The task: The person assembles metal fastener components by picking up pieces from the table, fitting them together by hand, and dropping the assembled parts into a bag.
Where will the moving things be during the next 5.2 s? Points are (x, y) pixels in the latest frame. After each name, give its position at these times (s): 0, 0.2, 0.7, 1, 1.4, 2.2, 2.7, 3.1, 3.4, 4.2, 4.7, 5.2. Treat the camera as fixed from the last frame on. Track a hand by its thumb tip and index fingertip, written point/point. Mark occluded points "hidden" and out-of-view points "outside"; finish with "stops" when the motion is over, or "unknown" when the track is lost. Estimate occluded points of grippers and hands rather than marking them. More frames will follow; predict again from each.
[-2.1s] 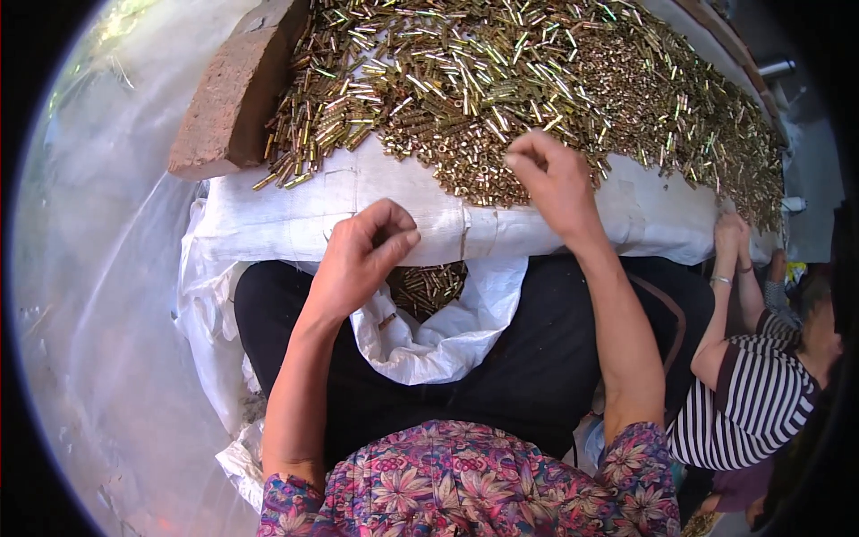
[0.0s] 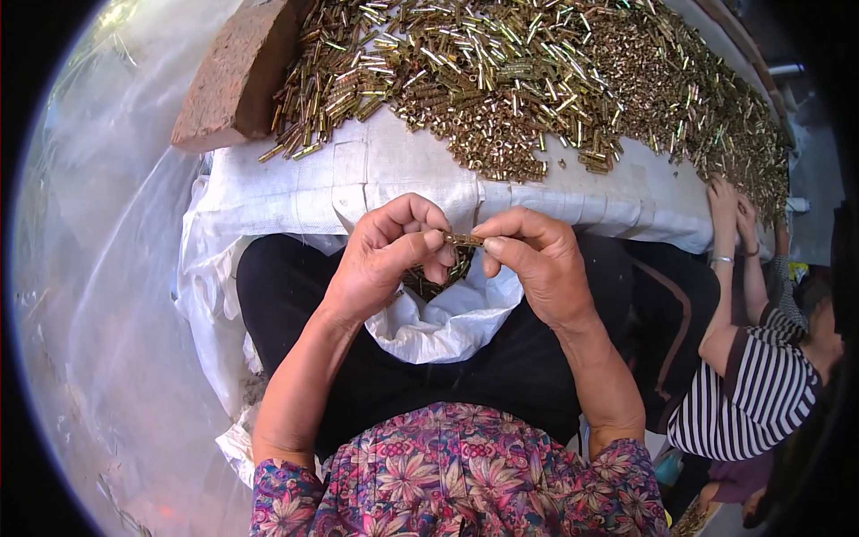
brass-colored anchor sleeve: (464, 240) (467, 244) (475, 297) (473, 289) hidden hidden hidden hidden hidden hidden hidden hidden
brass-colored anchor sleeve: hidden hidden hidden hidden hidden hidden hidden hidden hidden (433, 214) (434, 247) (441, 286)
left hand: (437, 233)/(442, 232) (441, 240)/(443, 238) (459, 304)/(460, 291) (449, 290)/(446, 283) (386, 158)/(377, 150) (398, 125)/(389, 115) (407, 119)/(396, 115) (412, 139)/(401, 134) (382, 157)/(372, 151) (412, 213)/(412, 213) (412, 239)/(413, 241) (417, 275)/(427, 274)
right hand: (491, 243)/(479, 234) (495, 245)/(480, 237) (495, 283)/(482, 287) (499, 253)/(492, 252) (526, 97)/(527, 87) (507, 175)/(500, 170) (513, 122)/(512, 115) (446, 109)/(448, 109) (409, 134)/(406, 128) (451, 213)/(444, 210) (452, 247)/(447, 245) (457, 282)/(452, 283)

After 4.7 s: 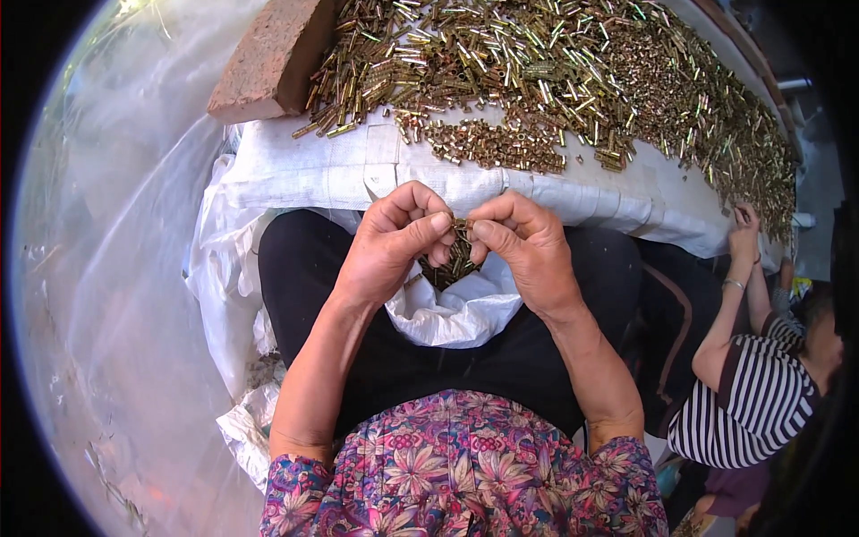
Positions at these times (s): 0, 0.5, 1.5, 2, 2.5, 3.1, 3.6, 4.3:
brass-colored anchor sleeve: (462, 224) (468, 259) hidden hidden hidden hidden hidden hidden
brass-colored anchor sleeve: hidden hidden hidden (431, 110) (452, 180) (453, 193) (457, 201) (458, 219)
left hand: (443, 213)/(443, 218) (447, 245)/(455, 247) (415, 147)/(398, 139) (399, 148)/(393, 142) (430, 178)/(436, 178) (428, 191)/(433, 189) (436, 196)/(438, 197) (439, 208)/(437, 211)
right hand: (479, 226)/(473, 224) (484, 257)/(478, 258) (441, 114)/(445, 106) (446, 118)/(453, 114) (456, 185)/(449, 170) (475, 191)/(477, 188) (479, 202)/(478, 199) (476, 220)/(479, 218)

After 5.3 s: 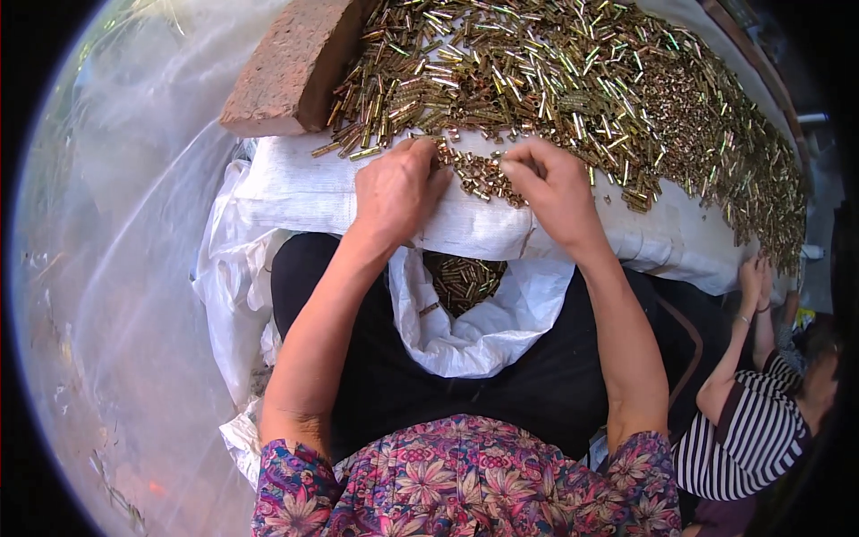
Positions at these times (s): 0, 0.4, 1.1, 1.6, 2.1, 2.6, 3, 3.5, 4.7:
brass-colored anchor sleeve: hidden hidden (499, 196) (486, 230) (486, 305) (494, 310) hidden hidden hidden
left hand: (442, 174)/(426, 165) (433, 173)/(425, 165) (456, 203)/(460, 198) (462, 226)/(466, 223) (471, 319)/(470, 296) (453, 268)/(450, 257) (401, 149)/(406, 134) (404, 140)/(406, 131) (455, 231)/(457, 229)
right hand: (507, 167)/(507, 164) (452, 126)/(455, 120) (523, 187)/(518, 189) (510, 231)/(510, 228) (510, 285)/(508, 287) (519, 287)/(518, 289) (500, 141)/(502, 135) (494, 119)/(485, 105) (508, 227)/(504, 223)

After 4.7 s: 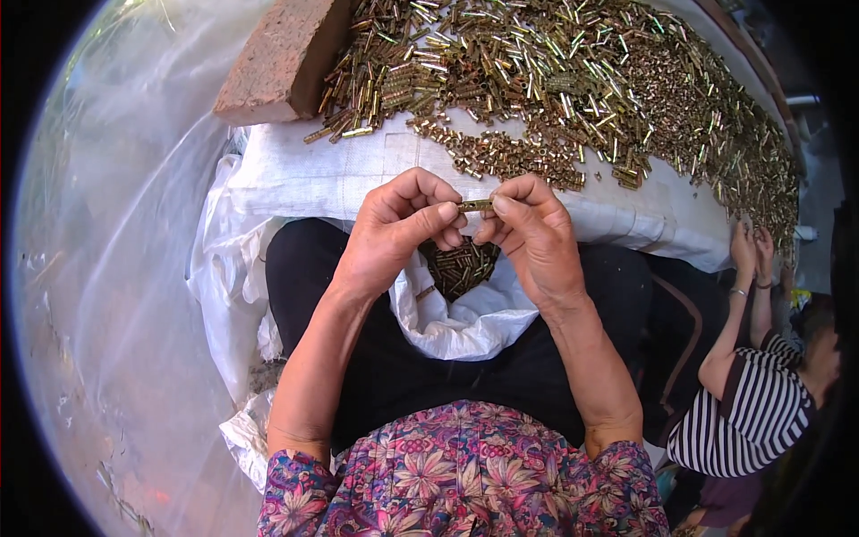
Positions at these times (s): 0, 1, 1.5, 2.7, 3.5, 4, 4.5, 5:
brass-colored anchor sleeve: (476, 205) (504, 265) hidden hidden hidden hidden hidden hidden
brass-colored anchor sleeve: hidden hidden hidden (452, 115) (462, 196) (466, 205) (484, 265) hidden
left hand: (451, 205)/(452, 204) (421, 175)/(423, 167) (421, 136)/(407, 128) (421, 141)/(419, 128) (438, 187)/(438, 187) (442, 195)/(443, 196) (468, 265)/(474, 251) (416, 148)/(417, 135)
right hand: (502, 201)/(498, 197) (520, 247)/(517, 250) (462, 127)/(466, 129) (466, 127)/(472, 125) (486, 195)/(480, 195) (488, 210)/(484, 207) (501, 252)/(497, 257) (512, 159)/(512, 159)

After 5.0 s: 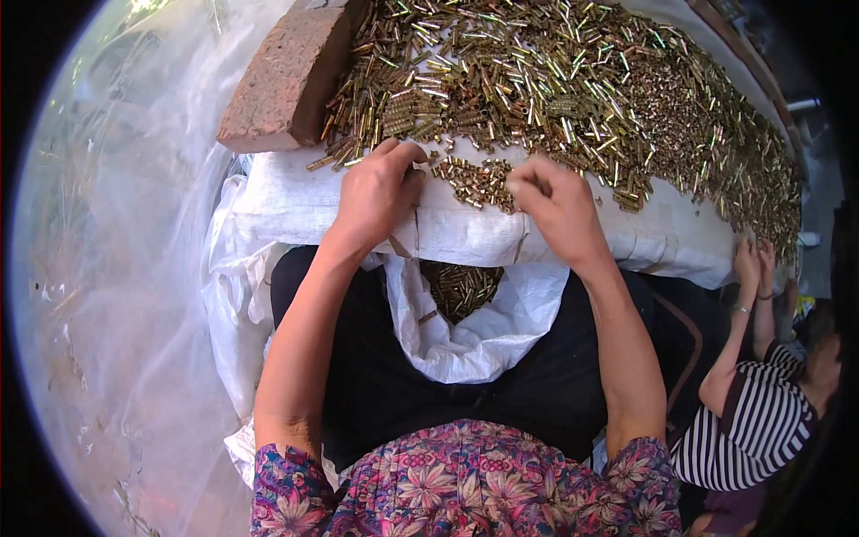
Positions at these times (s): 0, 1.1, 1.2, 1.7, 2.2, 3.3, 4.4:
brass-colored anchor sleeve: hidden (478, 198) (477, 215) (480, 241) (489, 286) hidden hidden
small brass-colored cone nut: hidden (455, 208) (459, 221) (465, 243) hidden hidden hidden
left hand: (420, 177)/(421, 163) (453, 213)/(447, 205) (456, 227)/(451, 218) (461, 248)/(453, 241) (475, 298)/(471, 281) (439, 159)/(435, 151) (455, 191)/(458, 190)
right hand: (515, 188)/(515, 188) (495, 182)/(495, 184) (497, 204)/(496, 204) (504, 233)/(505, 233) (513, 272)/(506, 274) (455, 120)/(465, 107) (506, 195)/(502, 196)

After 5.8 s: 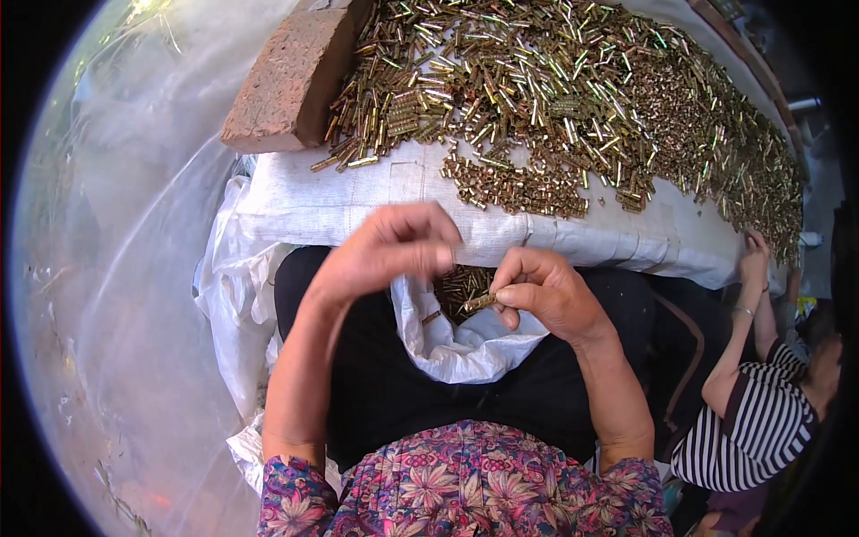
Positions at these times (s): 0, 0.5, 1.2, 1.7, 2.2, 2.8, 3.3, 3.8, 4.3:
brass-colored anchor sleeve: hidden hidden hidden hidden hidden (461, 217) (470, 231) (470, 248) (480, 292)
left hand: (452, 249)/(451, 243) (419, 148)/(423, 142) (431, 147)/(433, 137) (429, 149)/(420, 142) (425, 169)/(417, 167) (457, 228)/(464, 218) (451, 228)/(459, 223) (457, 242)/(456, 246) (465, 293)/(462, 283)
right hand: (505, 291)/(501, 292) (470, 129)/(472, 133) (431, 110)/(428, 105) (436, 126)/(445, 120) (469, 177)/(472, 177) (475, 221)/(471, 222) (488, 232)/(481, 235) (489, 247)/(485, 254) (497, 288)/(492, 296)

